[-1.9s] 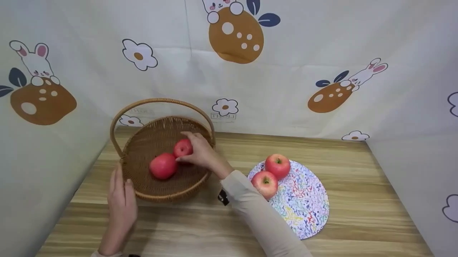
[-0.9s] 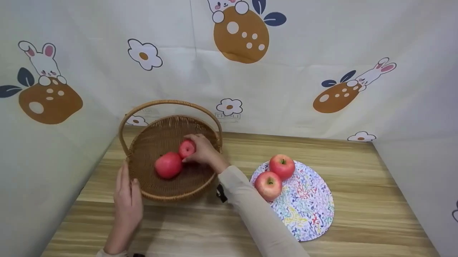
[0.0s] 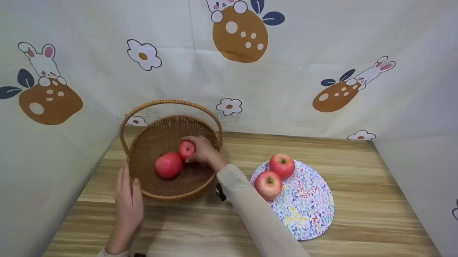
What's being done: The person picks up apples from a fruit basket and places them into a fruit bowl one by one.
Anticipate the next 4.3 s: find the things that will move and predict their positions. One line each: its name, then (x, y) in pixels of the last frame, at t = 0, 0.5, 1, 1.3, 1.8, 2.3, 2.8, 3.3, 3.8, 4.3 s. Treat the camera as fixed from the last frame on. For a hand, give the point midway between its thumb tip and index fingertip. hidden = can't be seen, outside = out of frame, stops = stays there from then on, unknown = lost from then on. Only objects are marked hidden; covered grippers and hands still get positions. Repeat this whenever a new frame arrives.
red apple: (188, 150) (189, 149) (188, 147) (189, 145) (189, 140) (189, 138) (187, 138) (185, 140) (184, 143) (183, 145)
right hand: (181, 152) (182, 152) (182, 148) (183, 146) (182, 140) (182, 138) (180, 138) (178, 140) (177, 143) (176, 146)

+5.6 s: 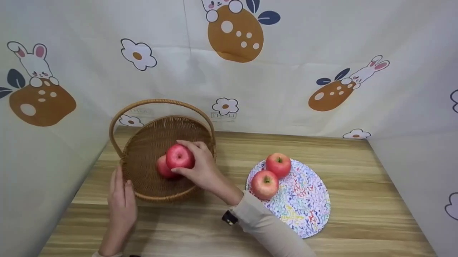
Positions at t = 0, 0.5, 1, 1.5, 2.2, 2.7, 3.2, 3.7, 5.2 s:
red apple: (180, 157) (182, 162) (186, 165) (188, 167) (192, 170) (196, 171) (200, 173) (206, 175) (224, 176)
right hand: (172, 157) (174, 161) (177, 165) (178, 168) (183, 170) (188, 172) (192, 173) (198, 175) (217, 175)

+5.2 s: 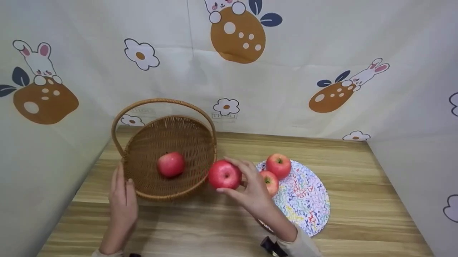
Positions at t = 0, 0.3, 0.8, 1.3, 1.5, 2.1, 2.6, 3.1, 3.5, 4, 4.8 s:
red apple: (225, 176) (228, 175) (234, 174) (240, 174) (242, 173) (248, 172) (251, 172) (256, 171) (260, 170) (266, 169) (276, 169)
right hand: (218, 174) (221, 174) (227, 174) (234, 175) (236, 175) (243, 173) (245, 172) (250, 171) (254, 171) (261, 170) (271, 169)

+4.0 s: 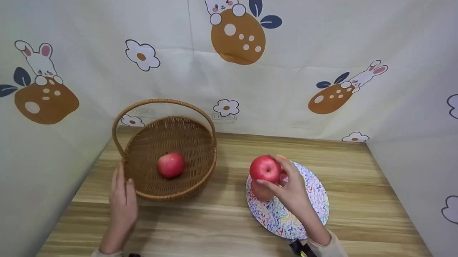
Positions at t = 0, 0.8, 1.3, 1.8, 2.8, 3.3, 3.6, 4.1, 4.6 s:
red apple: (266, 170) (276, 170) (280, 170) (284, 169) (294, 166) (299, 165) (302, 165) (305, 167) (306, 169)
right hand: (260, 170) (271, 170) (276, 169) (280, 168) (291, 164) (296, 163) (298, 163) (303, 164) (304, 166)

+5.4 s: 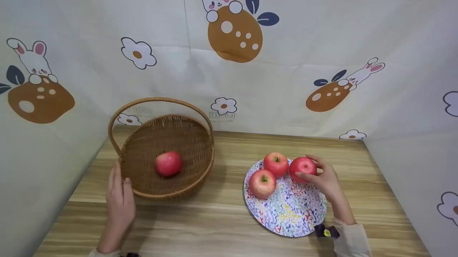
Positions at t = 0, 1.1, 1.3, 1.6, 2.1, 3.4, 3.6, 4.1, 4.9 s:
right hand: (299, 167) (298, 168) (298, 168) (299, 168) (301, 165) (297, 160) (293, 159) (283, 157) (266, 156)

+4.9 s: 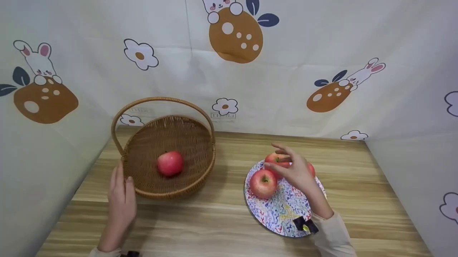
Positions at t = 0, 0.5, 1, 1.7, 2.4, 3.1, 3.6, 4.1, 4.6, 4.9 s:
right hand: (267, 156) (257, 157) (247, 157) (233, 156) (217, 156) (204, 154) (196, 154) (184, 154) (174, 155) (172, 156)

